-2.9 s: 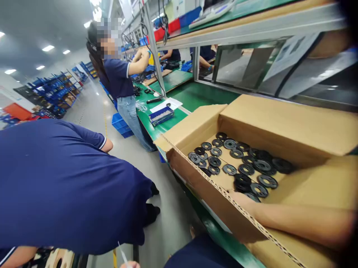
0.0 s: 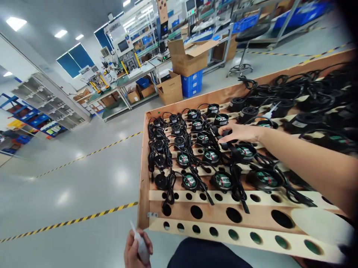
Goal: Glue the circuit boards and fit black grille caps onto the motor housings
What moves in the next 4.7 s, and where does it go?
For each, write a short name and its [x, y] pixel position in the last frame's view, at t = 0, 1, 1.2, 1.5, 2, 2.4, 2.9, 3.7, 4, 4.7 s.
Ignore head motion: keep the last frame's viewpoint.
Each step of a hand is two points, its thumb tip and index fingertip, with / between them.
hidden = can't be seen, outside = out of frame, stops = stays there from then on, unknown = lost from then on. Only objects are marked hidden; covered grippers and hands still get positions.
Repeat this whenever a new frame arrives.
white glue squeeze bottle: [142, 248] [122, 211] [121, 208] [121, 209] [204, 215] [204, 181] [208, 170] [200, 163] stops
stack of black grille caps: [226, 138] [222, 156] stops
left hand: [137, 237]/[141, 236] [119, 206]/[127, 202] [116, 207]/[124, 204] [118, 216]/[123, 204] [153, 153]/[160, 146] [181, 146]/[186, 146] [181, 147]/[178, 149] stops
right hand: [215, 133]/[219, 136] [208, 157]/[210, 152] [138, 211]/[141, 197] [122, 208]/[126, 203] [211, 215]/[201, 226] [207, 174]/[206, 192] [207, 159]/[205, 173] [197, 153]/[194, 166] stops

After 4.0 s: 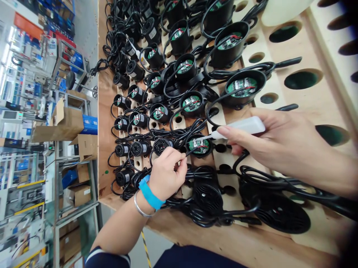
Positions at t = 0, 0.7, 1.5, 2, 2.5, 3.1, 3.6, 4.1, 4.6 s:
white glue squeeze bottle: [242, 127] [242, 127] [241, 131] [242, 109] [244, 90] [207, 104] [207, 100] outside [334, 103]
left hand: [185, 158]/[187, 164] [184, 159]/[189, 162] [185, 161]/[190, 164] [182, 157]/[187, 154] [181, 151]/[186, 156] [184, 153]/[190, 156] [184, 154]/[190, 157] [180, 151]/[185, 154] [189, 112]/[191, 105]

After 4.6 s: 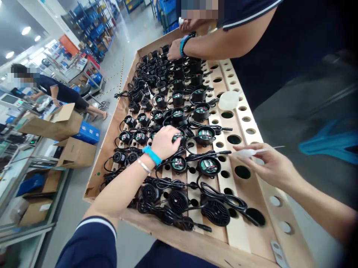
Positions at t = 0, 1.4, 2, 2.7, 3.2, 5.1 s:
round black grille cap: [177, 138] [205, 166] [195, 163] [183, 164] [180, 163] [175, 163]
left hand: [179, 139]/[180, 136] [165, 164]/[168, 162] [168, 160]/[170, 162] [168, 160]/[169, 164] [170, 160]/[169, 165] [205, 189]/[206, 178]
right hand: [239, 156]/[240, 151] [200, 172]/[194, 156] [187, 166]/[187, 154] [180, 168]/[179, 160] [178, 169]/[178, 161] [175, 161]/[175, 157]

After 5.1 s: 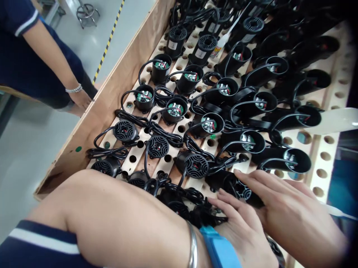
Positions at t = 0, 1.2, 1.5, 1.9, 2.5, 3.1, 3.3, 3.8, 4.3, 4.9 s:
round black grille cap: [239, 188] [236, 183] [237, 183] [238, 183] [247, 185] [304, 215] [299, 213] [262, 195] [247, 182] [239, 181]
left hand: [252, 226]/[249, 207] [229, 199]/[224, 183] [222, 194]/[230, 177] [221, 188]/[233, 173] [223, 186]/[232, 170] [235, 179]/[238, 179] [233, 177]/[234, 179] [235, 175]/[233, 178] [224, 172]/[224, 176] [224, 173]/[216, 174]
right hand: [248, 188]/[237, 174] [230, 188]/[232, 176] [232, 188]/[235, 177] [226, 187]/[227, 183] [235, 191]/[246, 200] [302, 223]/[291, 215] [290, 214]/[299, 193] [252, 196]/[259, 188] [238, 185]/[246, 176] [231, 180]/[238, 179]

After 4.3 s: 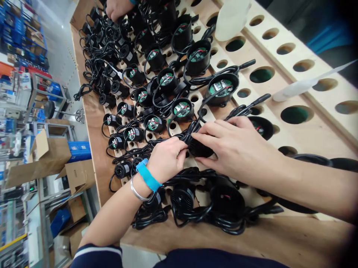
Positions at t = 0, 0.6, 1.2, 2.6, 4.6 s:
round black grille cap: [201, 144] [200, 146] [201, 146] [201, 150] [209, 148]
left hand: [184, 150]/[189, 151] [187, 150]/[188, 153] [198, 169]/[199, 158] [246, 201]/[208, 149] [246, 168]/[208, 152]
right hand: [198, 151]/[196, 141] [193, 152]/[200, 145] [200, 146]/[204, 146] [220, 165]/[200, 154] unknown

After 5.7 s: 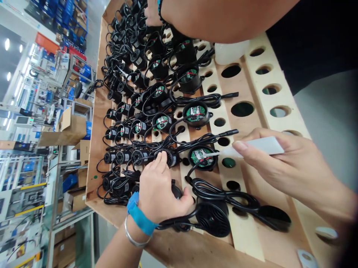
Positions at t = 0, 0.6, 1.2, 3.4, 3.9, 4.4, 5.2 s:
white glue squeeze bottle: [257, 147] [253, 144] [253, 141] [155, 141] [168, 136] [198, 138] [257, 141]
left hand: [184, 186]/[175, 168] [182, 188]/[173, 167] [182, 188]/[174, 163] [183, 191]/[182, 174] [184, 191]/[182, 173] [181, 190]/[177, 171] [178, 192]/[170, 171]
right hand: [231, 142]/[244, 157] [227, 143]/[240, 156] [230, 142]/[243, 157] [171, 123]/[206, 126] [186, 122]/[207, 125] unknown

